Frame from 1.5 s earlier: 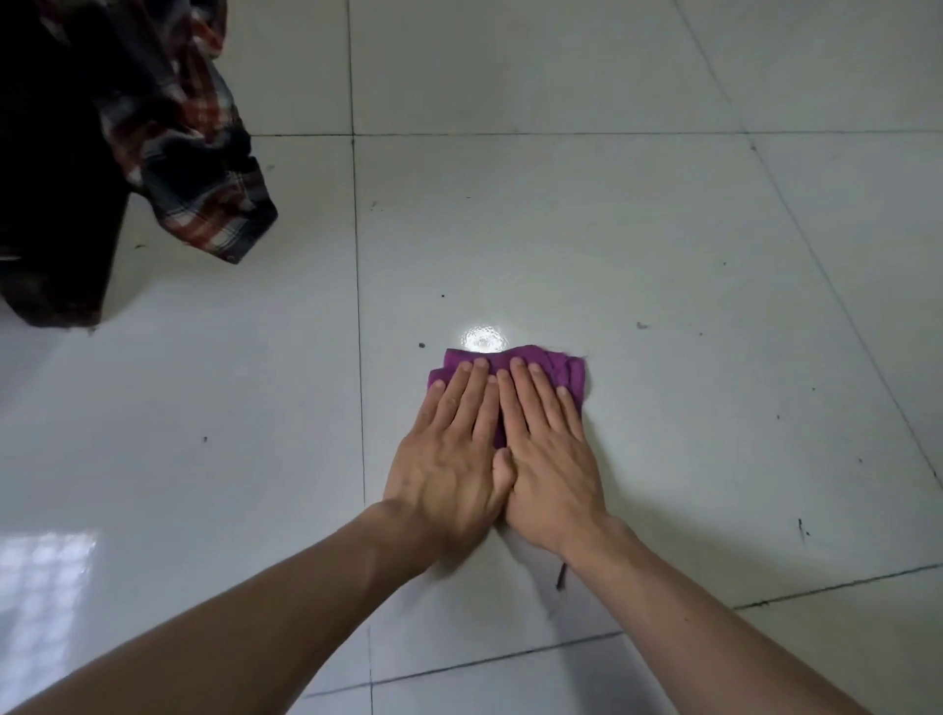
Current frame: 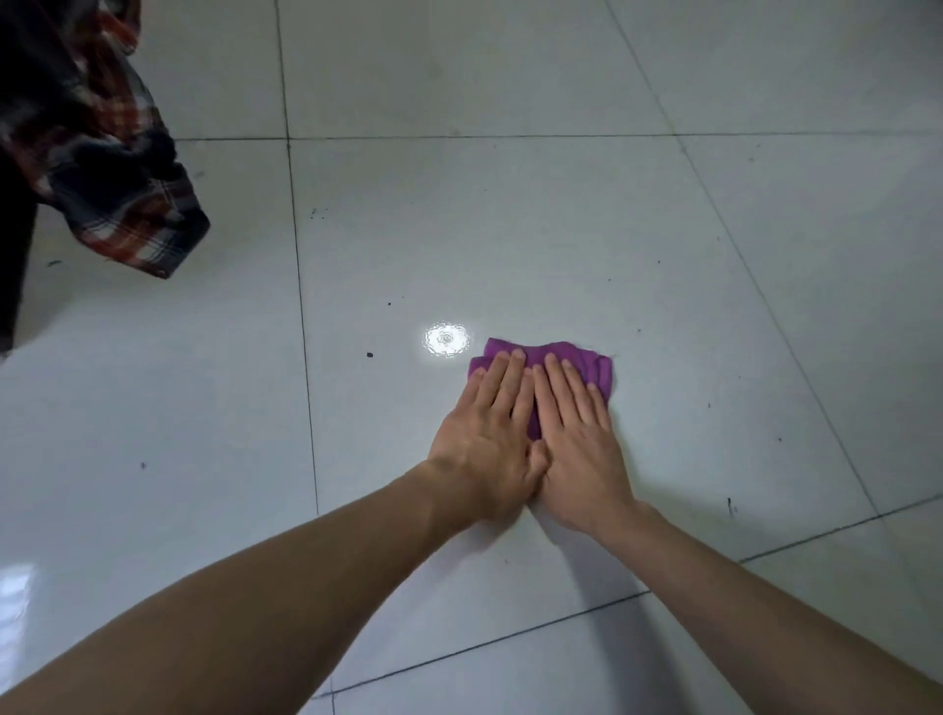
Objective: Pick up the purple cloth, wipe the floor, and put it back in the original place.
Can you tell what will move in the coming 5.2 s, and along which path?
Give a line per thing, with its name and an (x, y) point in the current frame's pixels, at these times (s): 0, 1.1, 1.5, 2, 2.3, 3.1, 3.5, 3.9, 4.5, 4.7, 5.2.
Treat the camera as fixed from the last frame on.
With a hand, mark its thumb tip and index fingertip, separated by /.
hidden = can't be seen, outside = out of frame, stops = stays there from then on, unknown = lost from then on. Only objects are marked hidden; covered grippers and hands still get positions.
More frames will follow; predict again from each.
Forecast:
purple cloth: (539, 398) (216, 544) (461, 480) (521, 486) (326, 545) (420, 345) (530, 347) (482, 313) (328, 287) (300, 303) (352, 369)
left hand: (542, 432)/(529, 363) (209, 610)/(188, 527) (464, 529)/(448, 454) (516, 533)/(504, 456) (313, 620)/(301, 528) (421, 375)/(404, 315) (520, 368)/(517, 316) (469, 329)/(464, 280) (314, 309)/(313, 259) (284, 326)/(281, 274) (355, 405)/(336, 343)
right hand: (531, 447)/(541, 377) (226, 606)/(215, 508) (463, 536)/(466, 451) (510, 539)/(526, 458) (315, 621)/(323, 515) (422, 383)/(420, 316) (513, 388)/(533, 323) (469, 341)/(486, 280) (317, 311)/(328, 257) (297, 330)/(298, 270) (359, 403)/(348, 333)

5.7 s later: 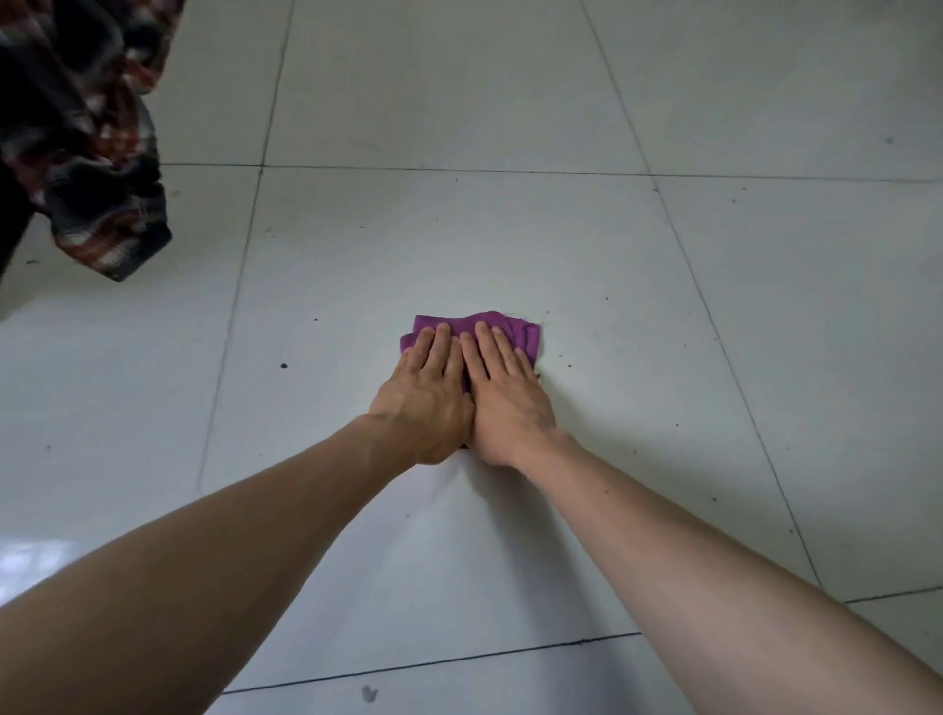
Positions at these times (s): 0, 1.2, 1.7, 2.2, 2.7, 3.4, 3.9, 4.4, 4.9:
purple cloth: (469, 363) (303, 518) (194, 453) (223, 303) (244, 246) (255, 359) (258, 450) (265, 453) (219, 447)
left hand: (466, 394)/(456, 343) (265, 566)/(295, 481) (152, 500)/(200, 430) (205, 326)/(214, 280) (224, 262)/(226, 217) (241, 389)/(249, 343) (236, 450)/(244, 407) (209, 471)/(191, 409) (149, 435)/(164, 413)
right hand: (457, 397)/(470, 328) (268, 587)/(324, 498) (172, 507)/(200, 417) (208, 347)/(223, 268) (221, 294)/(243, 216) (229, 407)/(256, 319) (243, 470)/(258, 390) (293, 459)/(329, 403) (263, 441)/(253, 412)

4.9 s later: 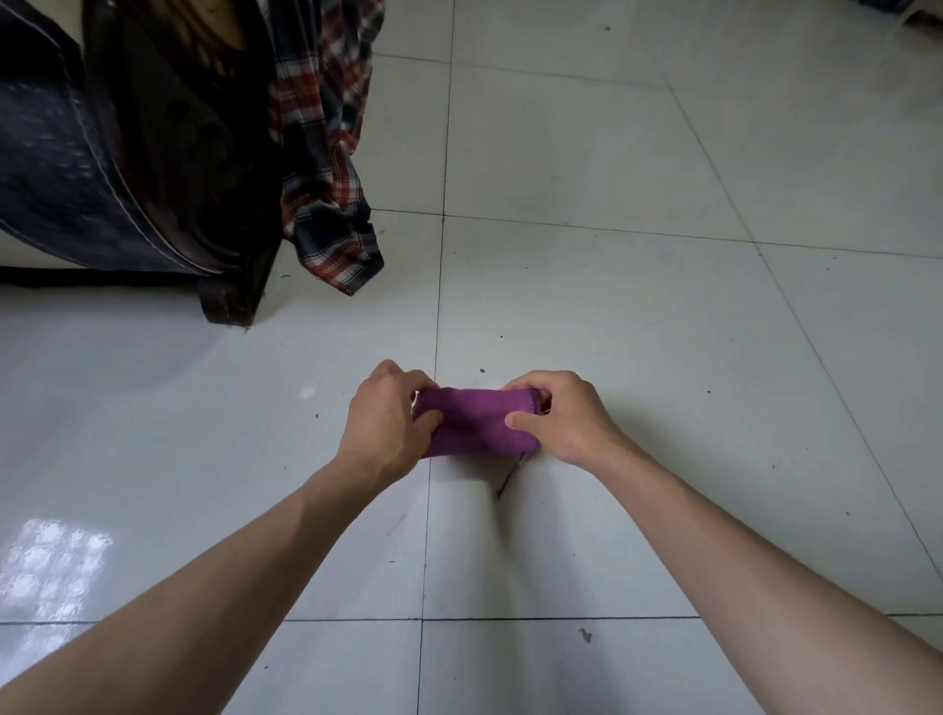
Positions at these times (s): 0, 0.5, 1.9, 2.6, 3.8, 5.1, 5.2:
purple cloth: (477, 422) (485, 439) (509, 455) hidden hidden hidden hidden
left hand: (433, 406)/(439, 392) (439, 413)/(427, 396) (462, 451)/(462, 435) unknown
right hand: (508, 420)/(500, 397) (506, 415)/(519, 406) (524, 454)/(538, 451) unknown

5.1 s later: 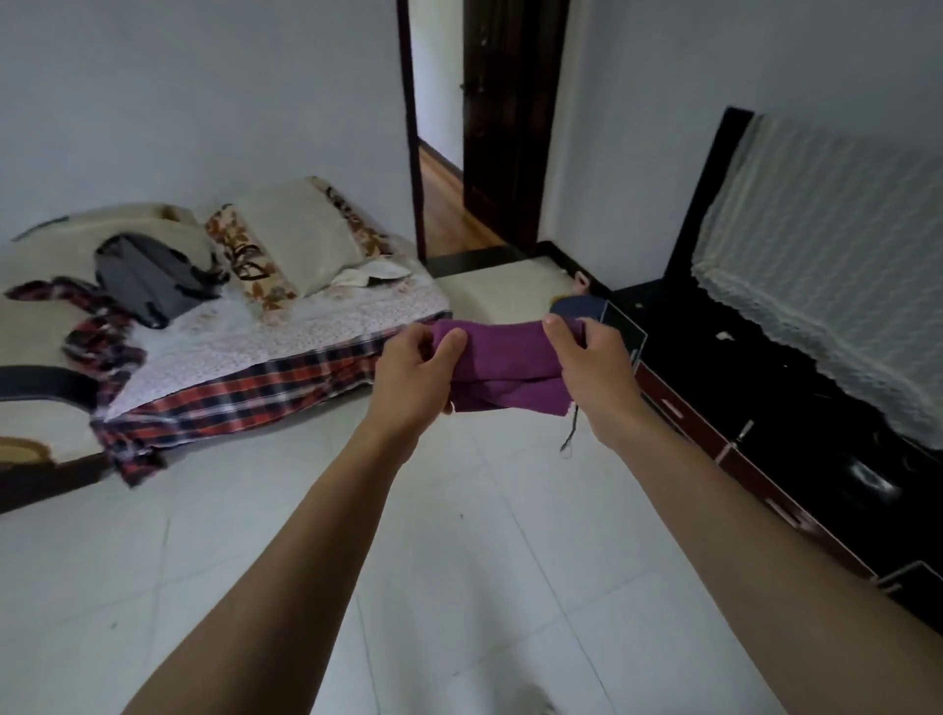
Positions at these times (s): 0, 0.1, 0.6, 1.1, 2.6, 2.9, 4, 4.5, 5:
purple cloth: (507, 364) (544, 358) (657, 279) (677, 249) (725, 196) (727, 214) (694, 313) (688, 336) (685, 336)
left hand: (455, 329)/(458, 348) (495, 317)/(497, 333) (624, 242)/(618, 258) (651, 221)/(650, 230) (710, 185)/(707, 184) (714, 206)/(710, 205) (684, 304)/(683, 303) (681, 326)/(680, 322) (677, 330)/(681, 331)
right hand: (550, 311)/(547, 344) (585, 310)/(580, 339) (700, 245)/(687, 269) (717, 223)/(706, 243) (746, 185)/(744, 196) (744, 207)/(743, 216) (708, 317)/(710, 318) (700, 343)/(709, 344) (692, 342)/(692, 340)

